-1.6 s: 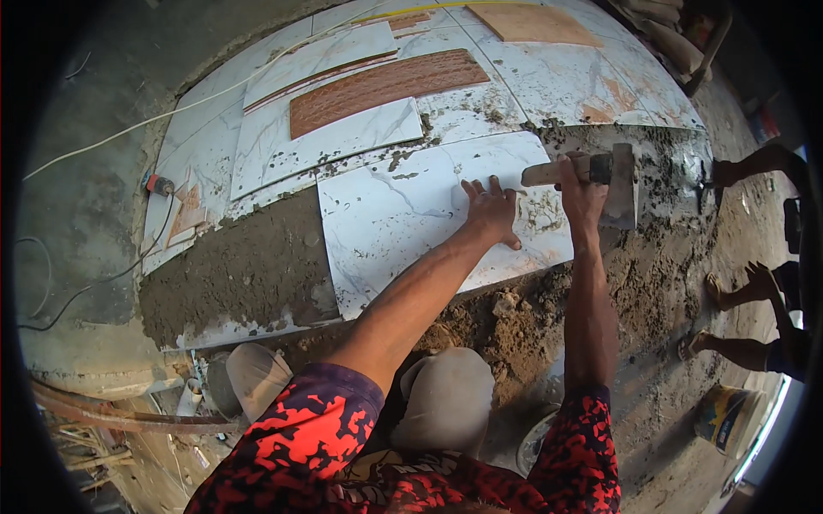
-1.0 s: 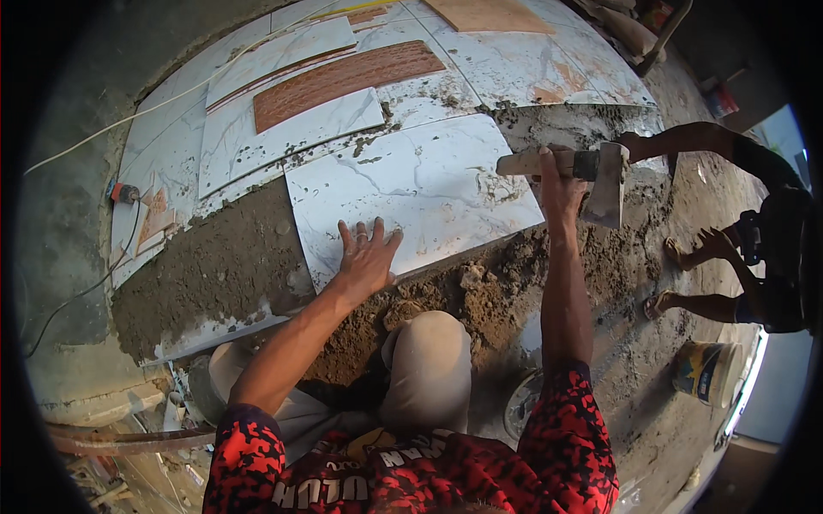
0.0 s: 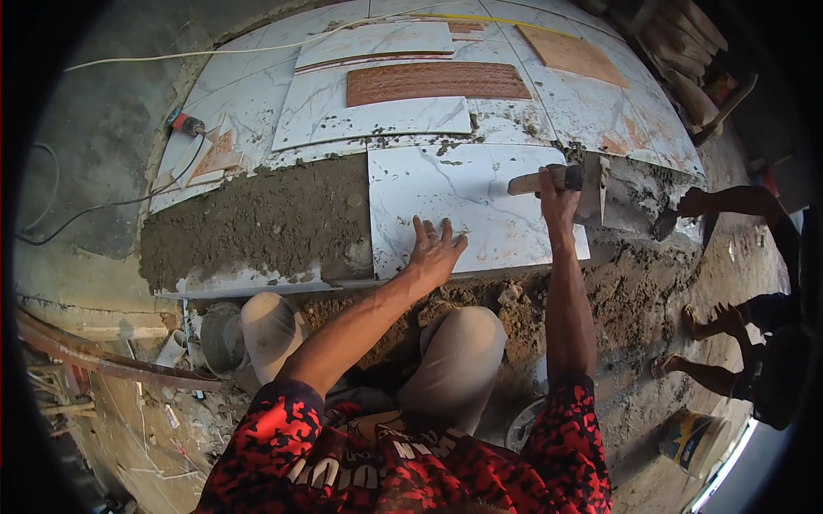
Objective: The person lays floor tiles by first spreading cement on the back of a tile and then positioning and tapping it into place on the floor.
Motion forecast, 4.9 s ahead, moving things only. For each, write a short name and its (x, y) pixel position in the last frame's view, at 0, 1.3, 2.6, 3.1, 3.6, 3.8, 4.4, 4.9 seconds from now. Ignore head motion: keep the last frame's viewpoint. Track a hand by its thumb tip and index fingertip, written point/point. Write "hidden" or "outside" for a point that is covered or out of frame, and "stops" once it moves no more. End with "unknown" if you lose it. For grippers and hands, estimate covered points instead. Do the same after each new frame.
wooden-handled hatchet: (563, 180) (474, 157) (475, 151) (423, 137) (428, 140) (435, 161) (473, 192) (531, 195)
left hand: (444, 266)/(465, 234) (456, 262)/(462, 229) (405, 215)/(392, 196) (404, 215)/(393, 192) (393, 223)/(394, 192) (383, 227)/(389, 194) (379, 226)/(387, 194) (376, 216)/(388, 195)
right hand: (545, 171)/(547, 170) (450, 152)/(455, 153) (458, 142)/(463, 148) (404, 136)/(409, 138) (410, 139)/(415, 141) (419, 152)/(424, 152) (449, 189)/(456, 189) (512, 185)/(516, 185)

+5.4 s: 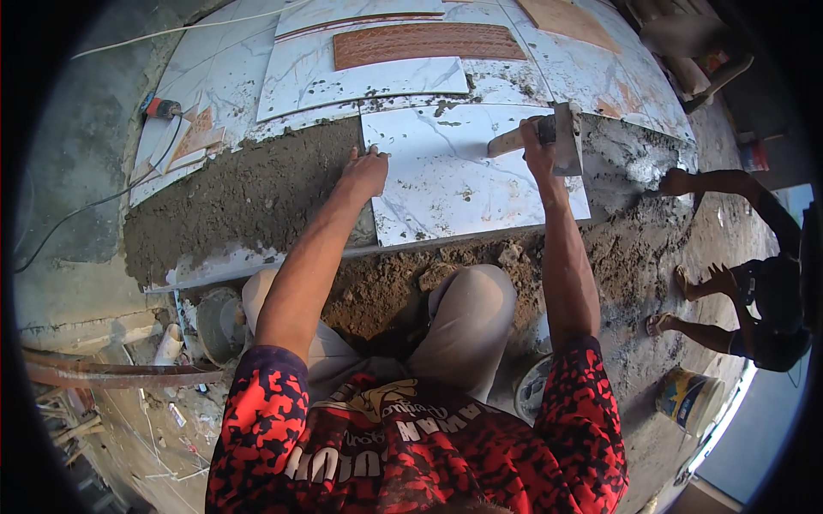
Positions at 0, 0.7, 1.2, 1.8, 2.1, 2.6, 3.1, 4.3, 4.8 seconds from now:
wooden-handled hatchet: (540, 134) (601, 138) (563, 111) (499, 99) (461, 90) (400, 92) (407, 93) (417, 108) (521, 102)
left hand: (370, 183)/(383, 159) (442, 192)/(447, 155) (441, 193)/(445, 157) (444, 191)/(449, 156) (446, 190)/(448, 156) (446, 173)/(442, 143) (451, 173)/(449, 146) (382, 190)/(375, 166) (378, 189)/(372, 161)
right hand: (526, 124)/(527, 128) (588, 122)/(587, 125) (549, 98)/(548, 105) (482, 97)/(486, 101) (441, 88)/(445, 92) (384, 95)/(389, 95) (389, 96)/(395, 90) (401, 109)/(406, 101) (510, 99)/(524, 81)

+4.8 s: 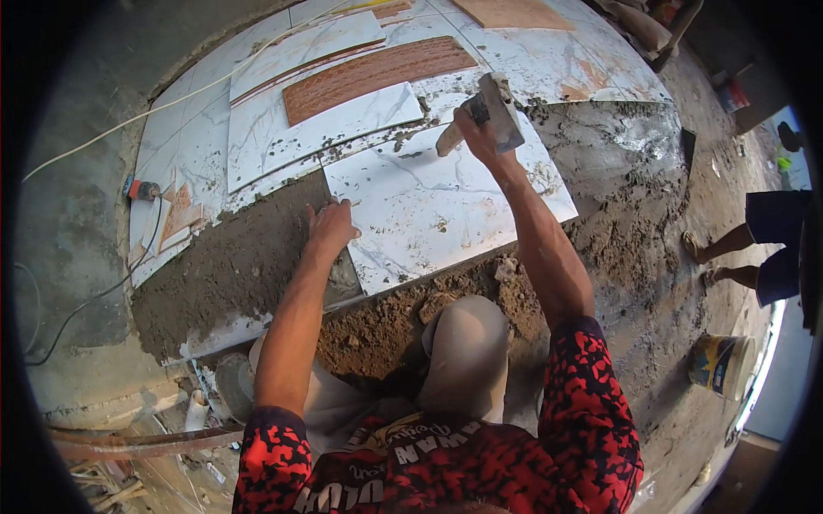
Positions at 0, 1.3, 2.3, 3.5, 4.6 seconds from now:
wooden-handled hatchet: (477, 113) (424, 137) (570, 154) (458, 184) (441, 167)
right hand: (464, 113)/(475, 90) (406, 139)/(412, 132) (557, 151)/(561, 145) (432, 186)/(439, 164) (414, 166)/(420, 164)

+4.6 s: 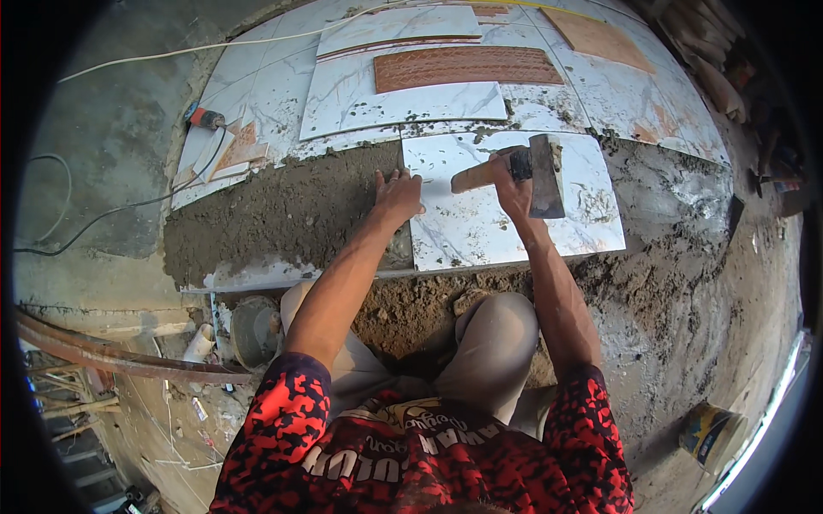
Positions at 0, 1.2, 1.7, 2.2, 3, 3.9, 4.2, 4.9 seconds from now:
wooden-handled hatchet: (514, 168) (587, 133) (634, 147) (663, 173) (656, 139) (595, 169) (595, 333) hidden
left hand: (420, 215)/(417, 184) (463, 214)/(466, 175) (467, 216)/(470, 177) (460, 217)/(463, 178) (458, 217)/(461, 176) (465, 215)/(468, 174) (466, 214)/(469, 176) (351, 261)/(351, 239)
right hand: (491, 161)/(495, 161) (591, 145)/(591, 144) (629, 150)/(637, 153) (674, 160)/(672, 163) (652, 135)/(658, 129) (589, 169)/(592, 156) (587, 324)/(598, 316) (538, 365)/(541, 367)

